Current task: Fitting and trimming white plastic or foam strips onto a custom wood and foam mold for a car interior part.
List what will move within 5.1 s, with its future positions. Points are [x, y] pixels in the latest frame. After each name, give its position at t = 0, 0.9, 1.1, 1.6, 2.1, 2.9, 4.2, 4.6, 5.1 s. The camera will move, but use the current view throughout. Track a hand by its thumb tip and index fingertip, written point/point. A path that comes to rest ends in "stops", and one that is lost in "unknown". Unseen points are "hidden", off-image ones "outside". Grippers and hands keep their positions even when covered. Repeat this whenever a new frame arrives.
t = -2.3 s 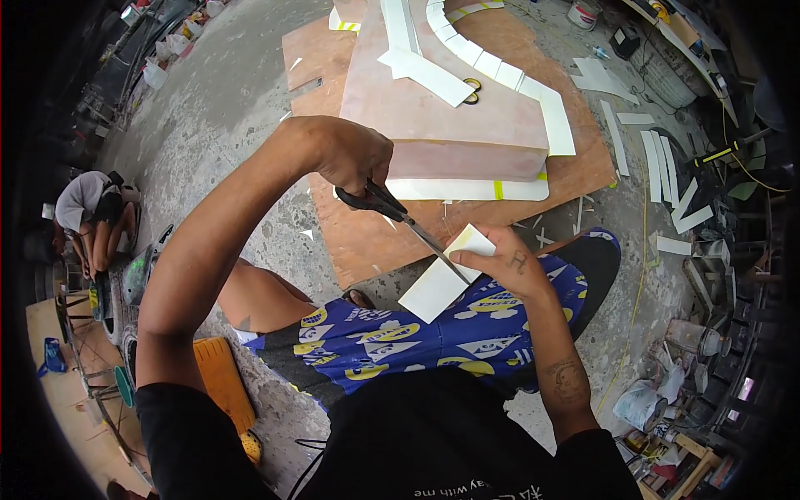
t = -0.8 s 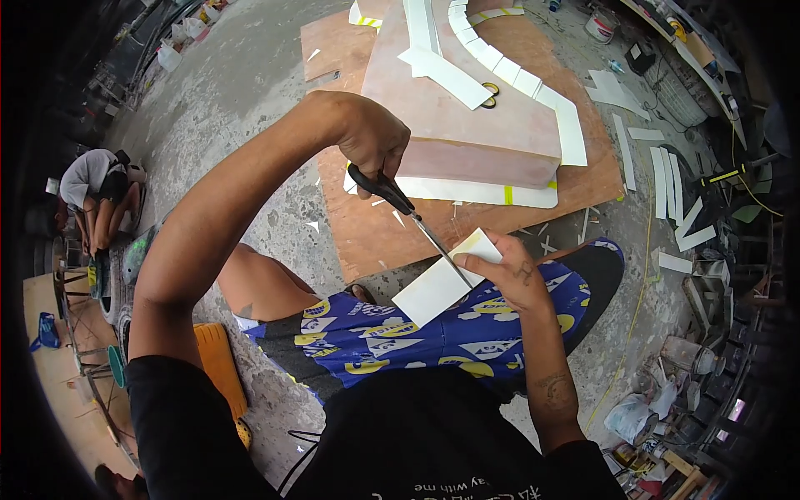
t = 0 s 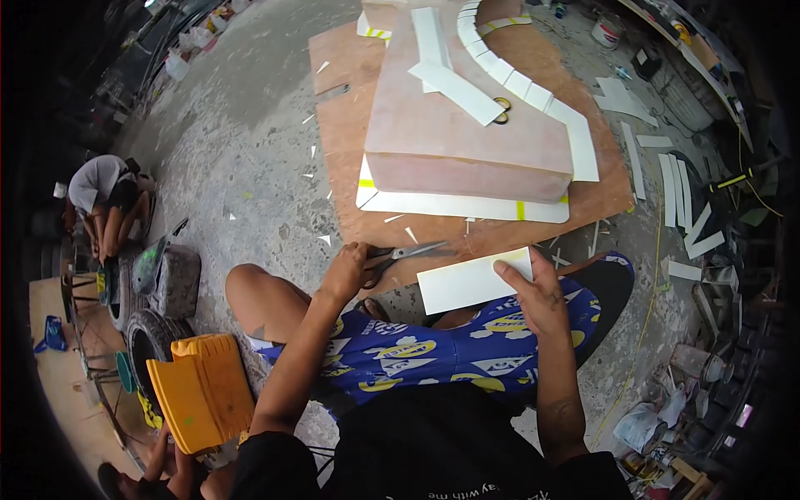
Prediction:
short white strip with tab: [475, 281] [452, 304] [442, 320] [388, 317] [365, 317] [355, 299] [373, 291] [449, 263] [538, 216]
left hand: [373, 267]/[376, 251] [435, 309]/[434, 284] [425, 323]/[426, 295] [372, 321]/[367, 296] [348, 324]/[335, 293] [337, 311]/[329, 286] [341, 293]/[339, 283] [394, 263]/[395, 251] [497, 203]/[508, 194]
right hand: [500, 262]/[499, 254] [480, 299]/[492, 251] [465, 316]/[458, 294] [410, 310]/[399, 286] [384, 313]/[369, 285] [377, 287]/[364, 265] [404, 276]/[402, 259] [485, 258]/[483, 226] [561, 214]/[558, 210]

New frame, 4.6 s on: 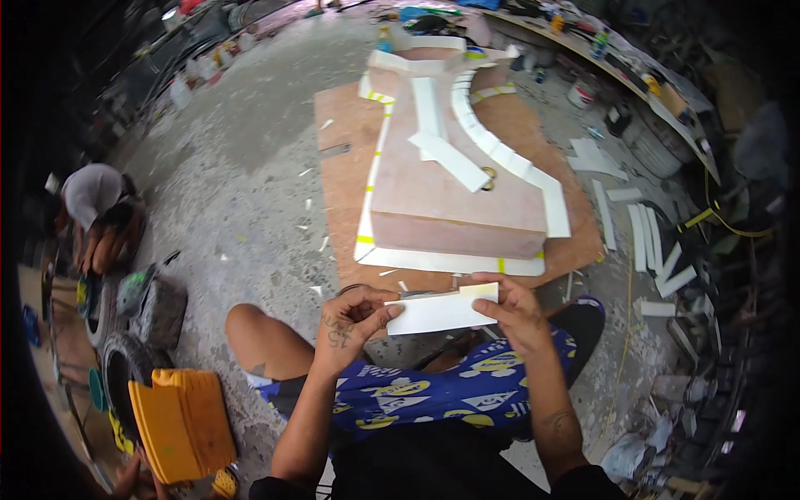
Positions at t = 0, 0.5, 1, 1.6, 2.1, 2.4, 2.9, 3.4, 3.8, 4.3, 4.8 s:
short white strip with tab: [442, 310] [526, 269] [538, 250] [540, 243] [540, 242] [542, 242] [541, 241] [543, 243] [540, 244] [541, 241] [481, 307]
left hand: [395, 310]/[395, 300] [480, 260]/[489, 252] [492, 246]/[501, 236] [493, 246]/[502, 236] [497, 247]/[500, 239] [499, 248]/[500, 240] [497, 246]/[499, 238] [498, 249]/[502, 240] [495, 249]/[499, 241] [499, 248]/[502, 241] [355, 302]/[355, 295]
right hand: [473, 305]/[470, 279] [535, 267]/[533, 264] [544, 255]/[542, 252] [550, 249]/[548, 247] [552, 248]/[552, 244] [555, 251]/[555, 245] [554, 249]/[553, 244] [552, 251]/[553, 244] [550, 251]/[550, 245] [553, 249]/[553, 244] [495, 297]/[492, 288]

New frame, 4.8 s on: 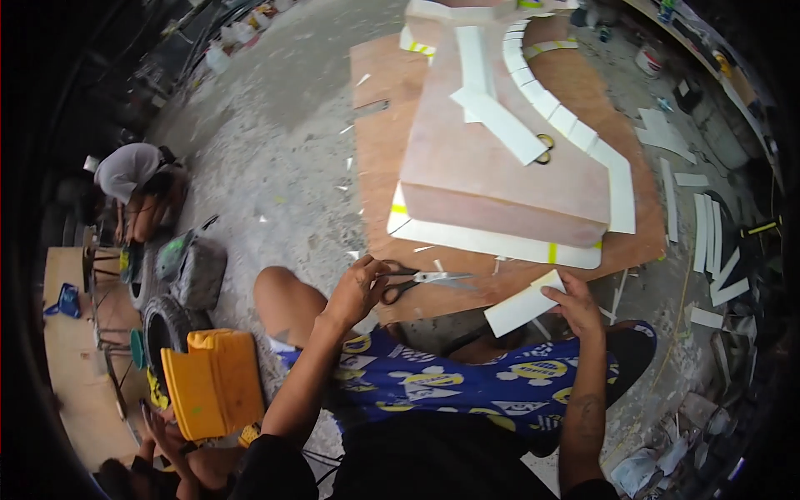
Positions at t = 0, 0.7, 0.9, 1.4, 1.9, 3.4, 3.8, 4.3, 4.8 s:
large black-handled scissors: [419, 278] [388, 284] [366, 285] [582, 306] [588, 296] stops
short white strip with tab: [525, 304] [488, 273] stops
left hand: [388, 279]/[389, 271] [361, 311]/[354, 290] [351, 331]/[356, 308] [573, 334]/[576, 345] [577, 322]/[579, 334] stops
right hand: [543, 286]/[542, 274] [510, 265]/[524, 260] [585, 253]/[584, 253] [618, 220]/[615, 228] [610, 222]/[609, 228] [613, 223]/[614, 221] stops

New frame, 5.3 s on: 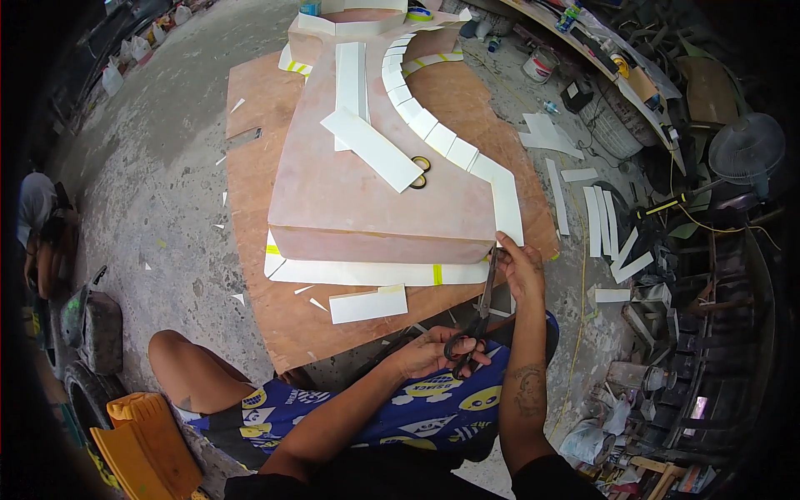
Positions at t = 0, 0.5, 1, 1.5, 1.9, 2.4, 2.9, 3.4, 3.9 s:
large black-handled scissors: [482, 312] [483, 313] [483, 312] [292, 295] [267, 299] stops
left hand: [469, 340]/[482, 347] [470, 342]/[481, 349] [474, 342]/[484, 350] [310, 333]/[303, 330] [278, 323]/[272, 330] stops
right hand: [501, 234]/[502, 234] [500, 235]/[501, 236] [501, 234]/[502, 235] [500, 242]/[498, 243] [487, 247]/[490, 242] [493, 245]/[493, 238] stops

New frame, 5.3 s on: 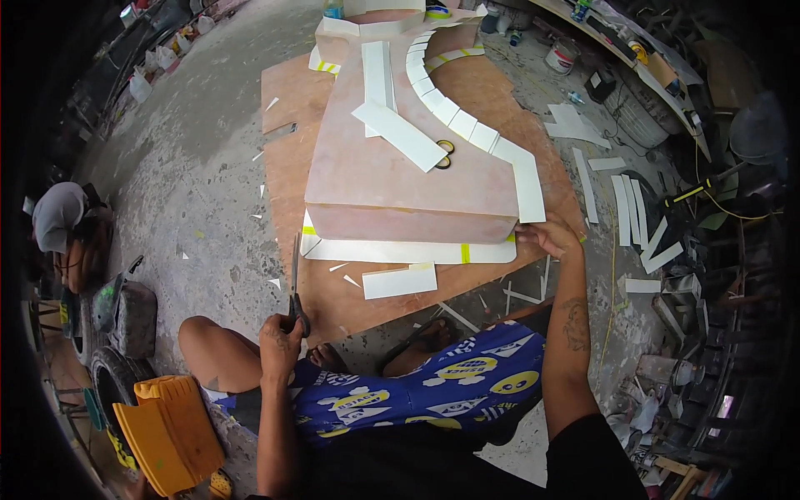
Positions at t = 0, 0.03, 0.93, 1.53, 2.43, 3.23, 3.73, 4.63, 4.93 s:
large black-handled scissors: [294, 295] [294, 295] [366, 338] [368, 336] [367, 335] [370, 336] [371, 333] [363, 321] [364, 315]
left hand: [302, 323]/[294, 326] [300, 325]/[291, 327] [354, 360]/[349, 343] [356, 357]/[350, 338] [355, 354]/[349, 335] [358, 358]/[348, 337] [359, 357]/[350, 338] [341, 331]/[343, 312] [339, 323]/[339, 307]
right hand: [533, 214]/[524, 207] [536, 212]/[527, 207] [525, 207]/[528, 208] [525, 208]/[528, 208] [527, 206]/[532, 204] [525, 215]/[523, 218] [528, 212]/[524, 215] [531, 210]/[524, 222] [472, 266]/[470, 264]

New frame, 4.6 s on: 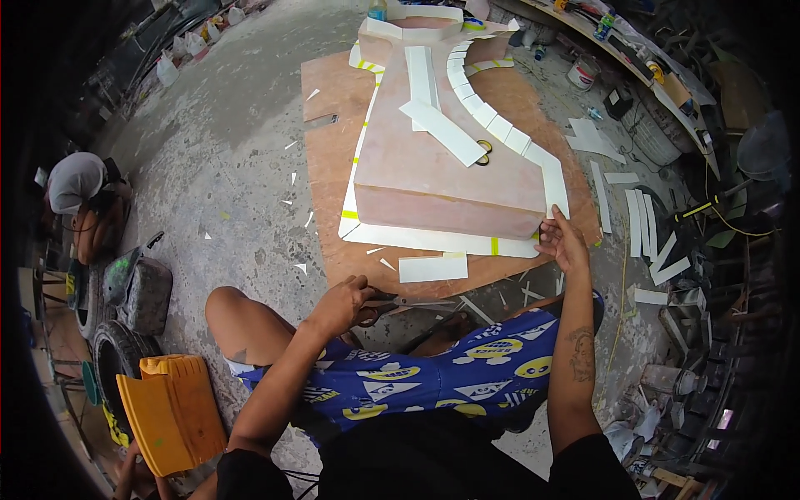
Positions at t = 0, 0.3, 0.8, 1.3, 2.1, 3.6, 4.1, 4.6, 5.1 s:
short white strip with tab: [432, 267] [432, 267] [423, 275] [503, 242] [528, 238] [520, 266] [418, 288] stops
left hand: [371, 314]/[374, 296] [369, 307]/[370, 292] [397, 283]/[393, 266] [470, 235]/[471, 227] [495, 229]/[496, 233] [478, 254]/[480, 255] [380, 284]/[383, 286] [385, 288]/[386, 292] [384, 291]/[384, 294]
right hand: [554, 210]/[547, 221] [498, 259]/[495, 259] [448, 268]/[454, 268] [540, 242]/[535, 239] [563, 235]/[555, 231] [571, 238]/[565, 232] [546, 221]/[542, 218] [548, 218]/[545, 216] [550, 220]/[549, 219]

